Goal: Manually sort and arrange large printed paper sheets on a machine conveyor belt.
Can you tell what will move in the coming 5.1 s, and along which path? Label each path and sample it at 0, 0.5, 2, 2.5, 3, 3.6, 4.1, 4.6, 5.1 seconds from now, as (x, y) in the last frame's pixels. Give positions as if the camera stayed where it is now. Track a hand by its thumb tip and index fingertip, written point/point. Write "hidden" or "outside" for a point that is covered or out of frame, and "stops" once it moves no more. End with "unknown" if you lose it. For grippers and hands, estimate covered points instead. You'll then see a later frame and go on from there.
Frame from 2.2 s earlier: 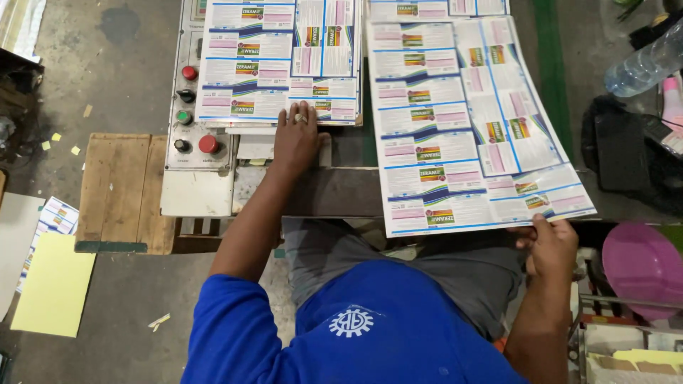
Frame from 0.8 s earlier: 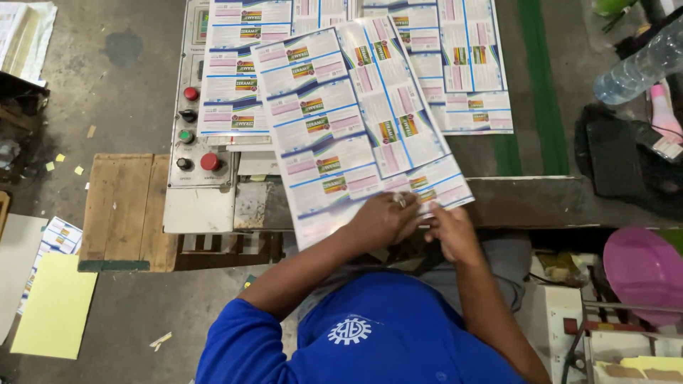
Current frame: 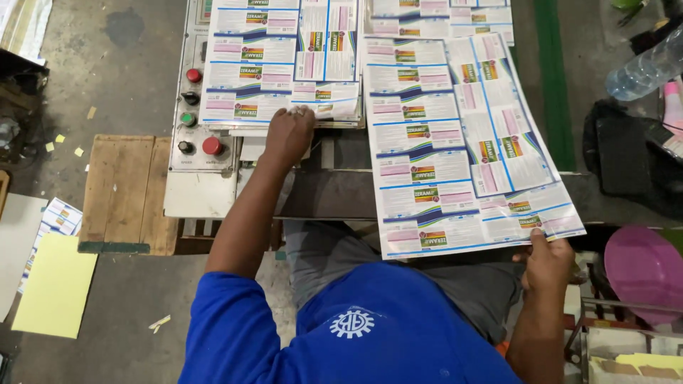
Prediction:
printed label sheet: (466, 147) (448, 107) (443, 15) hidden hidden hidden hidden hidden hidden
printed label sheet: (282, 51) (294, 68) (475, 149) (452, 109) (439, 16) (439, 16) (439, 16) hidden hidden
printed label sheet: hidden (208, 69) (286, 49) (304, 75) (366, 120) (449, 137) (471, 146) (448, 101) (493, 49)
printed label sheet: hidden hidden hidden (237, 53) (237, 53) (237, 53) (287, 60) (303, 75) (370, 111)
left hand: (304, 122)/(307, 112) (322, 143)/(316, 150) (305, 125)/(305, 118) (326, 141)/(321, 146) (418, 214)/(414, 199) (335, 140)/(308, 101) (304, 118)/(302, 123) (320, 138)/(318, 137) (418, 209)/(416, 192)
right hand: (536, 229)/(533, 222) (505, 188)/(501, 182) (534, 237)/(531, 231) (503, 192)/(498, 189) (430, 214)/(420, 207) (525, 224)/(520, 221) (529, 243)/(523, 236) (496, 192)/(490, 192) (430, 211)/(423, 196)

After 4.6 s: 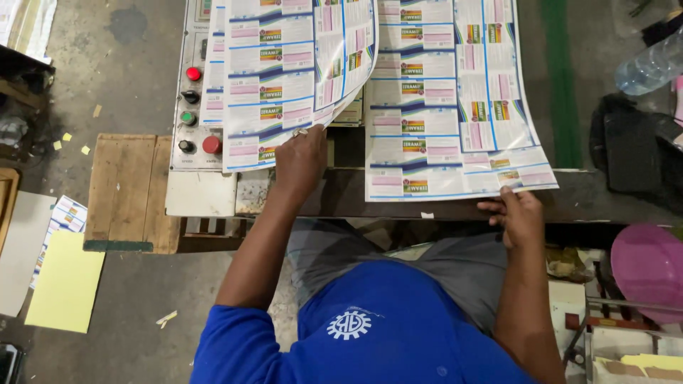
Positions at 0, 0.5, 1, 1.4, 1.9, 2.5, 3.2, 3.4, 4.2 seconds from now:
printed label sheet: (452, 96) (496, 42) (496, 42) (496, 42) hidden hidden hidden hidden hidden
printed label sheet: (299, 73) (369, 107) (439, 128) (486, 143) (456, 118) (451, 14) (451, 14) (451, 14) hidden
printed label sheet: (212, 64) (212, 64) (212, 64) (289, 62) (296, 71) (354, 102) (466, 130) (485, 142) (456, 88)
printed label sheet: hidden hidden hidden hidden (238, 57) (238, 57) (238, 57) (295, 58) (286, 64)
left hand: (323, 135)/(322, 134) (423, 206)/(420, 189) (341, 140)/(337, 121) (313, 128)/(309, 113) (319, 121)/(315, 127) (401, 191)/(400, 178) (339, 144)/(318, 111) (324, 143)/(314, 119) (308, 123)/(307, 120)
right hand: (504, 189)/(498, 188) (435, 208)/(429, 193) (518, 214)/(516, 207) (548, 237)/(545, 230) (508, 211)/(504, 205) (451, 205)/(445, 194) (535, 224)/(532, 218) (548, 236)/(545, 229) (507, 174)/(502, 174)

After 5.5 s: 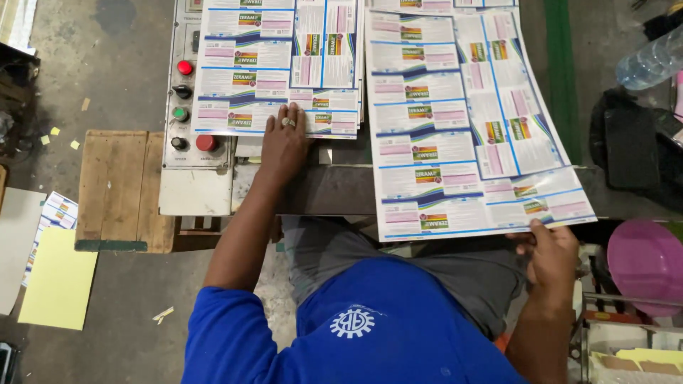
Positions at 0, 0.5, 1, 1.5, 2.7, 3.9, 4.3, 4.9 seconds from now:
printed label sheet: (470, 126) (454, 125) (454, 54) (454, 54) (454, 54) hidden hidden hidden
printed label sheet: (280, 59) (277, 63) (277, 55) (332, 94) (448, 110) outside outside hidden
printed label sheet: hidden hidden (326, 132) (326, 132) (276, 61) (440, 125) (474, 140) (457, 82)
printed label sheet: hidden hidden hidden hidden (332, 125) (332, 125) (275, 48) (288, 65)
left hand: (311, 137)/(299, 109) (298, 131)/(290, 135) (287, 131)/(292, 127) (379, 183)/(387, 163) (300, 129)/(297, 124) (325, 155)/(318, 128) (286, 124)/(286, 123) (299, 129)/(299, 131)
right hand: (534, 221)/(529, 214) (511, 218)/(506, 216) (499, 185)/(496, 175) (411, 198)/(404, 179) (503, 201)/(496, 195) (514, 202)/(510, 198) (533, 230)/(530, 223) (499, 159)/(491, 158)

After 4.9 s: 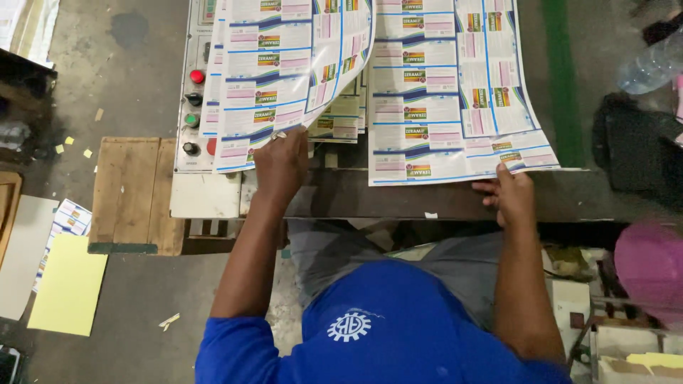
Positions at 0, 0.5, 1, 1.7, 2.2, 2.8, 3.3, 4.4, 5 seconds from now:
printed label sheet: (454, 87) (476, 25) (476, 25) (476, 25) hidden hidden hidden hidden hidden
printed label sheet: (293, 73) (357, 118) (433, 131) (459, 122) (455, 56) (455, 56) (455, 56) hidden hidden
printed label sheet: (336, 126) (336, 126) (336, 126) (279, 64) (278, 54) (359, 110) (444, 135) (453, 50) (453, 50)
printed label sheet: hidden hidden hidden hidden (327, 133) (327, 133) (279, 68) (285, 66) (370, 120)
left hand: (304, 134)/(304, 136) (415, 215)/(412, 198) (334, 153)/(314, 111) (316, 147)/(313, 140) (291, 118)/(292, 107) (394, 198)/(398, 178) (318, 152)/(316, 130) (313, 144)/(318, 124) (386, 198)/(383, 176)
right hand: (501, 165)/(493, 164) (426, 201)/(419, 195) (506, 215)/(502, 211) (517, 211)/(513, 207) (506, 186)/(512, 177) (441, 192)/(432, 188) (535, 222)/(530, 214) (500, 182)/(501, 169) (453, 200)/(444, 197)

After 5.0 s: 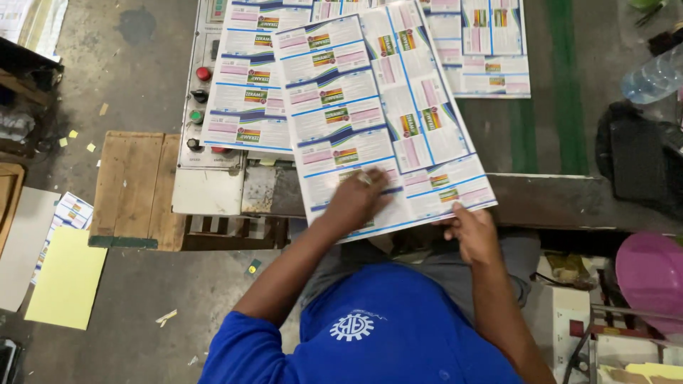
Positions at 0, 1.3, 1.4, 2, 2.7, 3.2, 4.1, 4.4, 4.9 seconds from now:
printed label sheet: (376, 123) (459, 83) (459, 75) (479, 6) (479, 6) hidden hidden hidden hidden
printed label sheet: (248, 73) (287, 69) (287, 67) (351, 87) (473, 137) (462, 109) (476, 28) (476, 28) hidden
printed label sheet: hidden hidden hidden (236, 68) (236, 68) (296, 69) (374, 108) (431, 117) (476, 134)
printed label sheet: hidden hidden hidden hidden hidden (260, 63) (260, 63) (260, 63) (294, 64)
left hand: (388, 201)/(386, 179) (315, 155)/(313, 149) (313, 154)/(312, 149) (398, 200)/(404, 181) (311, 154)/(317, 131) (307, 143)/(308, 133) (412, 219)/(412, 188) (342, 144)/(329, 113) (302, 125)/(301, 119)
right hand: (455, 205)/(446, 202) (514, 160)/(508, 155) (513, 150)/(507, 148) (415, 202)/(407, 194) (555, 226)/(554, 219) (517, 202)/(514, 196) (436, 197)/(429, 192) (515, 206)/(514, 198) (547, 238)/(541, 234)

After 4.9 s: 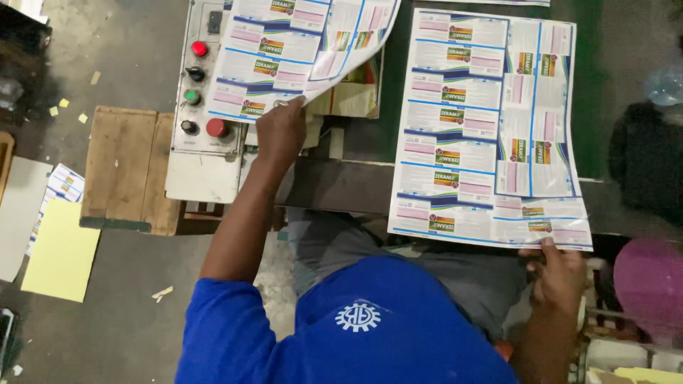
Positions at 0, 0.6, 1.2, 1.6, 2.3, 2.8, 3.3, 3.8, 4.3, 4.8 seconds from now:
printed label sheet: (489, 130) (474, 63) (494, 22) (494, 22) hidden hidden hidden hidden hidden hidden
printed label sheet: (299, 45) (315, 52) (364, 109) (437, 134) (463, 110) outside stops
left hand: (303, 107)/(302, 101) (310, 133)/(314, 120) (403, 204)/(402, 183) (200, 131)/(176, 126) (191, 135)/(177, 130) (188, 138)/(171, 131) stops
right hand: (547, 239)/(542, 234) (523, 146)/(520, 139) (447, 197)/(440, 189) (527, 229)/(528, 216) (519, 208)/(517, 201) (528, 187)/(528, 178) (513, 193)/(518, 183) (512, 194)/(515, 185) stops

